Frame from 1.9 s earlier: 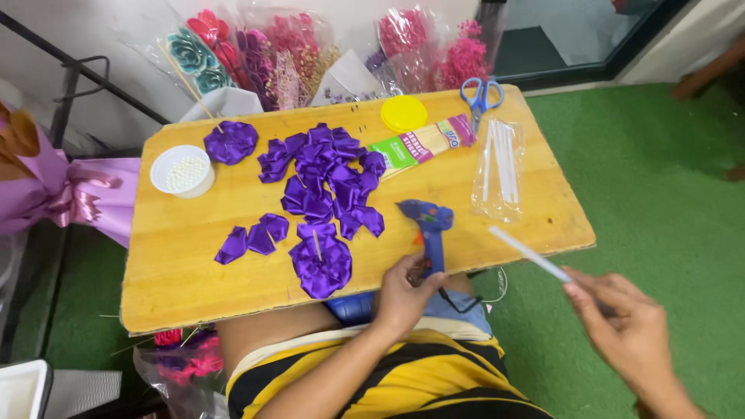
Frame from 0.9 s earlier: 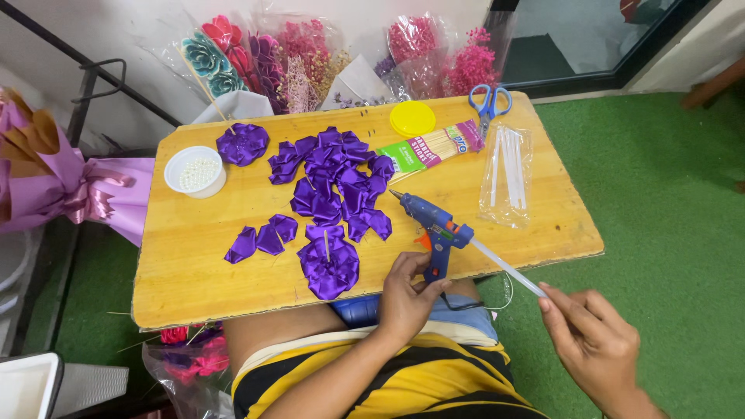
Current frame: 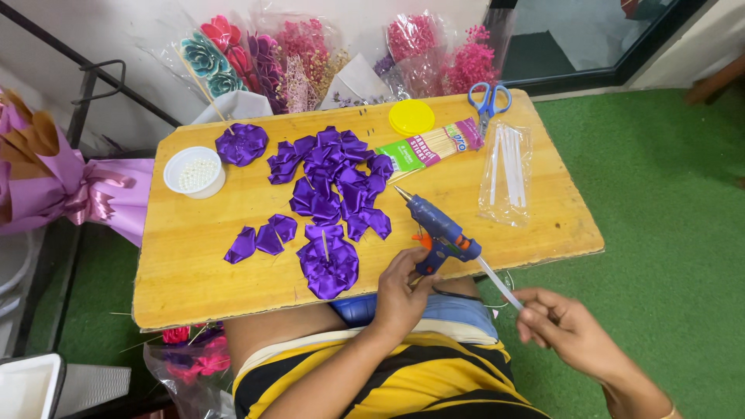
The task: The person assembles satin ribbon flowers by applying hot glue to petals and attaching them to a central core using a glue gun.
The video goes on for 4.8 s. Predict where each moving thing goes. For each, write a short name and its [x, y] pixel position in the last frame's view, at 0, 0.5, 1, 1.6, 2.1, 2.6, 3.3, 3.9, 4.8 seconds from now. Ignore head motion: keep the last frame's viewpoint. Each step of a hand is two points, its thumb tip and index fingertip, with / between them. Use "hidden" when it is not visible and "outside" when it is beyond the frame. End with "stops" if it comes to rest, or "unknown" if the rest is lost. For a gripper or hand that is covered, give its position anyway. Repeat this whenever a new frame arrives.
blue hot glue gun: [441, 233] [444, 234] [440, 230] [461, 220] [460, 175] [444, 170] [400, 163] [366, 173] [358, 178]
long white glue stick: [502, 285] [507, 286] [502, 281] [538, 279] [546, 188] [535, 172] [491, 145] [464, 133] [462, 148]
purple satin petal: hidden hidden hidden hidden [293, 200] [295, 201] [278, 198] [298, 198] [303, 200]
left hand: [437, 281]/[432, 263] [436, 280]/[432, 262] [440, 282]/[430, 261] [458, 287]/[452, 253] [262, 256]/[268, 253] [294, 215]/[293, 218] [274, 198]/[263, 203] [307, 223]/[304, 188] [311, 228]/[311, 193]
right hand: [522, 320]/[505, 305] [529, 304]/[505, 308] [520, 294]/[500, 298] [460, 252]/[463, 254] [461, 214]/[473, 209] [453, 218]/[465, 207] [412, 223]/[447, 218] [386, 240]/[402, 191] [404, 217]/[395, 186]

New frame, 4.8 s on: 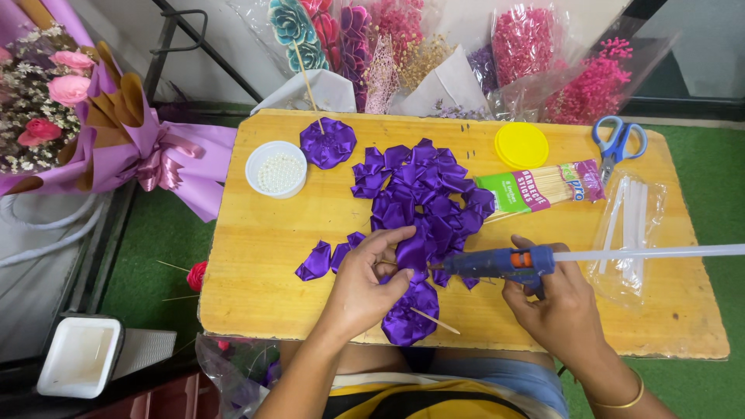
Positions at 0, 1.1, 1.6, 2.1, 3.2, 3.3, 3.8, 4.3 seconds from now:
blue hot glue gun: [508, 264] [520, 242] [550, 246] stops
long white glue stick: [650, 253] [659, 238] [614, 233] [623, 244] stops
purple satin rose on a skewer: [409, 313] [409, 313] [409, 313] [409, 313] [528, 264] [526, 280] [526, 301] [528, 306]
purple satin petal: [413, 253] [416, 262] [343, 265] [337, 269] [389, 285] [406, 295] [433, 307] [404, 283]
left hand: [409, 277]/[416, 236] [403, 288]/[432, 249] [331, 305]/[347, 262] [313, 290]/[324, 280] [379, 291]/[368, 282] [396, 298]/[396, 283] [434, 312]/[437, 290] [384, 283]/[406, 280]
right hand: [516, 284]/[516, 248] [517, 270]/[528, 231] [531, 276]/[556, 279] [501, 291]/[500, 290] [485, 262]/[481, 254] [481, 263]/[476, 255] [486, 281]/[481, 271] [489, 287]/[485, 276]

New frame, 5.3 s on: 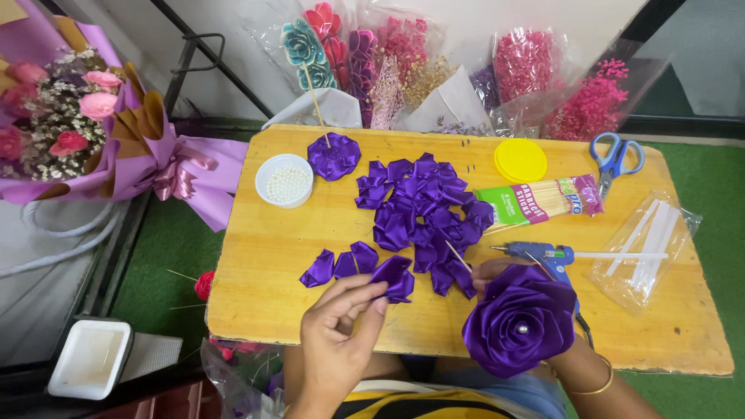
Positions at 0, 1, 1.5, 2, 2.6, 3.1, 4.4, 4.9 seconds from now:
purple satin rose on a skewer: [520, 322] [503, 326] [497, 325] [490, 322] [488, 323] [486, 324] [482, 319] [459, 304]
purple satin petal: [393, 279] [442, 294] [445, 306] [443, 309] hidden hidden hidden hidden
left hand: [385, 308]/[388, 294] [437, 332]/[442, 292] [439, 347]/[449, 297] [444, 350]/[442, 277] [465, 326]/[468, 290] [459, 319]/[469, 306] [473, 332]/[481, 294] [452, 319]/[453, 282]
right hand: [489, 295]/[486, 281] [483, 301]/[480, 281] [481, 301]/[478, 280] [478, 300]/[476, 277] [475, 300]/[475, 273] [482, 308]/[481, 279] [483, 314]/[486, 277] [536, 301]/[534, 293]

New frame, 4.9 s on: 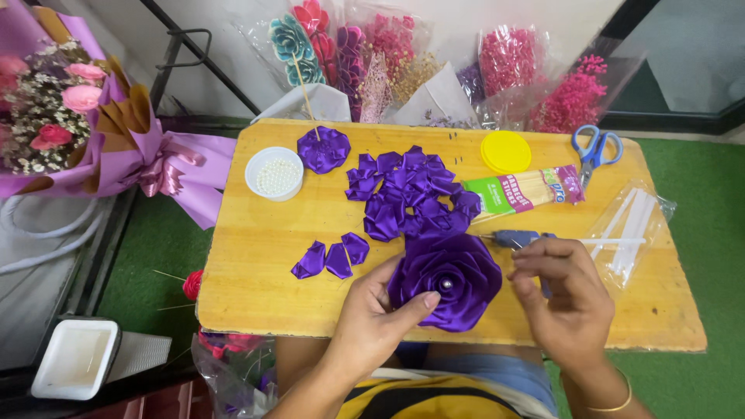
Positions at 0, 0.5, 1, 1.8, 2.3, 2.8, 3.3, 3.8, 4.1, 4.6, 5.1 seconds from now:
purple satin rose on a skewer: [446, 283] [441, 303] [432, 293] [431, 303] [438, 280] [440, 274] [438, 280] [424, 273] [420, 271] [426, 281] [440, 294]
left hand: [440, 299]/[441, 265] [435, 324]/[430, 284] [410, 306]/[419, 269] [430, 318]/[434, 288] [427, 294]/[433, 263] [431, 293]/[424, 260] [423, 291]/[425, 259] [356, 270]/[410, 255] [402, 290]/[408, 256] [422, 295]/[413, 262] [413, 306]/[443, 290]
right hand: [520, 281]/[518, 274] [484, 297]/[484, 299] [730, 318]/outside [587, 285]/[579, 284] [683, 293]/[744, 319] [455, 314]/[453, 312] [458, 306]/[452, 311] [521, 280]/[476, 285] [537, 290]/[544, 327] [460, 313]/[455, 299] [505, 295]/[477, 252]

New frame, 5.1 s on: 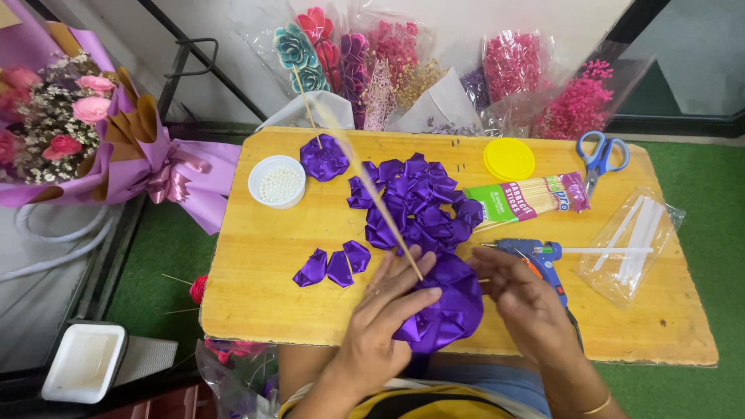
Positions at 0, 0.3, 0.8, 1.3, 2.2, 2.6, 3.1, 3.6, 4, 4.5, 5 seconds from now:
purple satin rose on a skewer: [439, 303] [425, 295] [429, 293] [421, 289] [419, 287] [420, 289] [421, 292] [421, 297] [434, 306] [438, 282] [443, 301]
left hand: [411, 315]/[441, 300] [422, 321]/[441, 318] [415, 314]/[418, 282] [420, 329]/[410, 289] [435, 317]/[400, 268] [423, 310]/[406, 276] [421, 315]/[409, 276] [424, 320]/[409, 274] [432, 297]/[445, 280] [431, 273]/[437, 262] [465, 280]/[472, 277]
right hand: [505, 304]/[478, 259] [465, 314]/[454, 299] [486, 328]/[477, 330] [447, 304]/[439, 296] [436, 290]/[430, 283] [479, 261]/[464, 245] [451, 279]/[445, 245] [433, 295]/[422, 275] [439, 307]/[435, 274] [506, 286]/[509, 258] [423, 303]/[432, 282]

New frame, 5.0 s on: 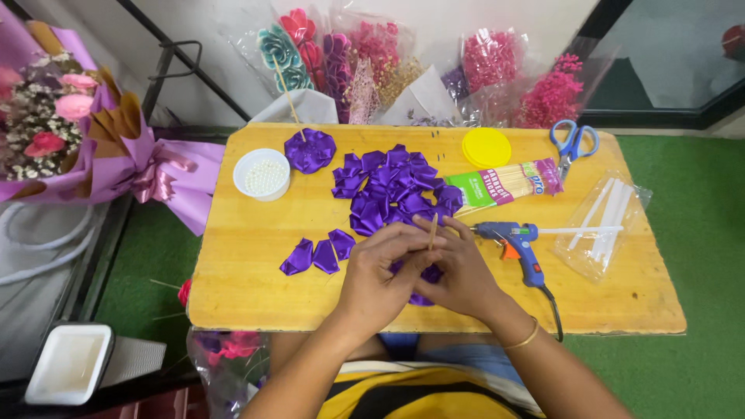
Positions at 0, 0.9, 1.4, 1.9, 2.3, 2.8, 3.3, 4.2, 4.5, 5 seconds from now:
blue hot glue gun: [513, 236] [529, 249] [494, 262] [494, 272] [487, 262] [486, 275] [489, 261] [504, 252] [484, 257] [480, 258]
long white glue stick: [580, 229] [579, 232] [628, 270] [627, 276] [621, 273] [619, 268] [620, 267] [625, 248] [615, 263] [612, 258]
purple satin rose on a skewer: [421, 279] [423, 259] [425, 260] [417, 257] [418, 257] [415, 250] [416, 256] [413, 253] [413, 253] [409, 249]
left hand: [439, 254]/[444, 249] [417, 237]/[426, 225] [421, 236]/[430, 226] [412, 231]/[426, 220] [412, 233]/[427, 222] [406, 228]/[422, 219] [407, 231]/[423, 219] [401, 230]/[419, 221] stops
right hand: [405, 285]/[413, 265] [508, 289]/[514, 274] [487, 285]/[501, 258] [501, 298]/[507, 275] [484, 286]/[501, 254] [488, 301]/[499, 277] [486, 288]/[494, 273] [487, 285]/[505, 280] [485, 288]/[500, 291] [489, 291]/[501, 293]

